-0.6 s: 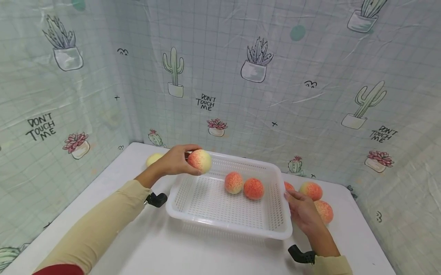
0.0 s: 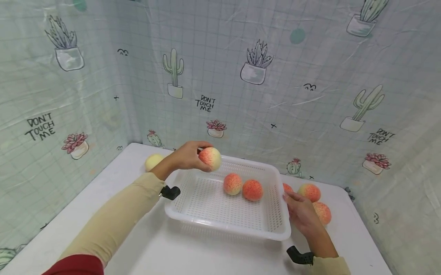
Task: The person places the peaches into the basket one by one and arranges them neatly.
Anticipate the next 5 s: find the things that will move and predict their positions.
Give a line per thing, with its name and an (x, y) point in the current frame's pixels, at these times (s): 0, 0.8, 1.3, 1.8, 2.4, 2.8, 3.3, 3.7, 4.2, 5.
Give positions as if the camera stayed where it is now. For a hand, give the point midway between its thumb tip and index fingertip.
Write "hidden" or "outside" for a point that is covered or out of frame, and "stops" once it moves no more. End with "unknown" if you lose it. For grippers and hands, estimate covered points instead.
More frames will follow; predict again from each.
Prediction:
yellow and red peach: (209, 159) (214, 165) (213, 171) (213, 174) (216, 178) (215, 180) (212, 182) (214, 182) (216, 181) (218, 181)
left hand: (211, 160) (215, 169) (214, 174) (213, 177) (216, 179) (214, 178) stops

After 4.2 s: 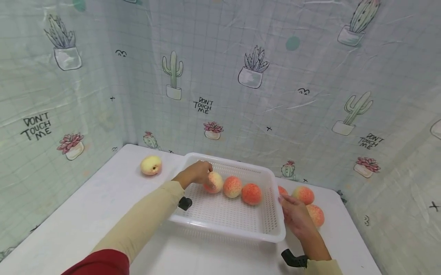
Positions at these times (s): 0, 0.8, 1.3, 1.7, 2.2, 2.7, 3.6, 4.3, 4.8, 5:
pale yellow peach: (151, 166) (151, 166) (151, 166) (151, 166) (151, 166) (151, 166) (153, 164) (149, 157) (150, 153) (151, 153)
left hand: (211, 181) (209, 182) (205, 175) (196, 160) (161, 156) (148, 158) (151, 163) (148, 157) (149, 152) (149, 152)

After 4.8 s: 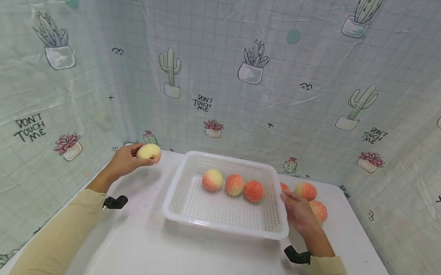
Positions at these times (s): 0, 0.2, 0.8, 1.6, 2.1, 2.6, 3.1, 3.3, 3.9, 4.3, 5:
pale yellow peach: (149, 154) (149, 154) (159, 160) (174, 163) (182, 168) (190, 173) (192, 176) (194, 177) (195, 180) (195, 181) (196, 189)
left hand: (148, 153) (148, 153) (159, 159) (174, 163) (182, 168) (189, 174) (192, 176) (193, 177) (195, 180) (194, 184) (196, 190)

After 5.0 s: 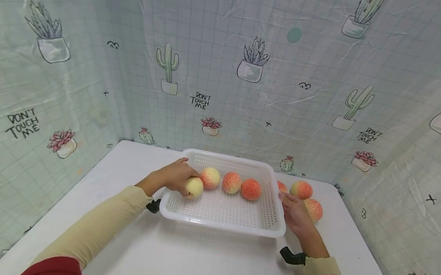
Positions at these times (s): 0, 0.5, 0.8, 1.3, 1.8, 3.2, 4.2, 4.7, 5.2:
left hand: (193, 188) (194, 190) (193, 189) (195, 178) (180, 166) (175, 174) stops
right hand: (277, 192) (277, 193) (278, 193) (278, 193) (279, 193) (279, 193) (285, 190) (296, 190) (307, 196)

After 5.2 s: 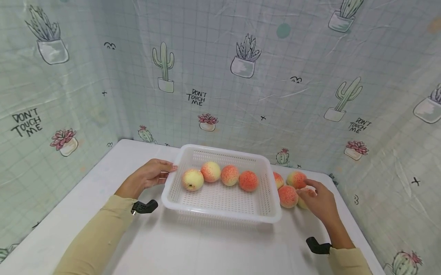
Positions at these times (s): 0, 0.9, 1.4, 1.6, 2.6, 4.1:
red speckled peach: (305, 200) (307, 199) (307, 198) (307, 198) (311, 196) (301, 184)
right hand: (301, 185) (307, 194) (304, 197) (303, 197) (308, 196) (298, 184)

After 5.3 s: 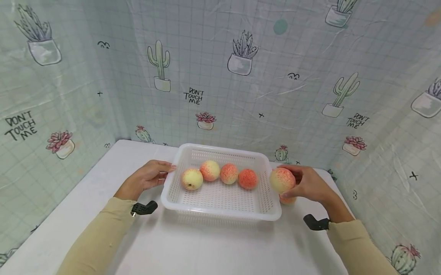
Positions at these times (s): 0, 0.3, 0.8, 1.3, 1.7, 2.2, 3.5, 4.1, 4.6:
red speckled peach: (283, 180) (278, 180) (271, 178) (261, 177) (254, 175) (245, 173) (225, 176) (217, 181) (212, 185)
right hand: (279, 182) (274, 181) (267, 180) (257, 179) (249, 178) (241, 176) (220, 181) (213, 185) (207, 189)

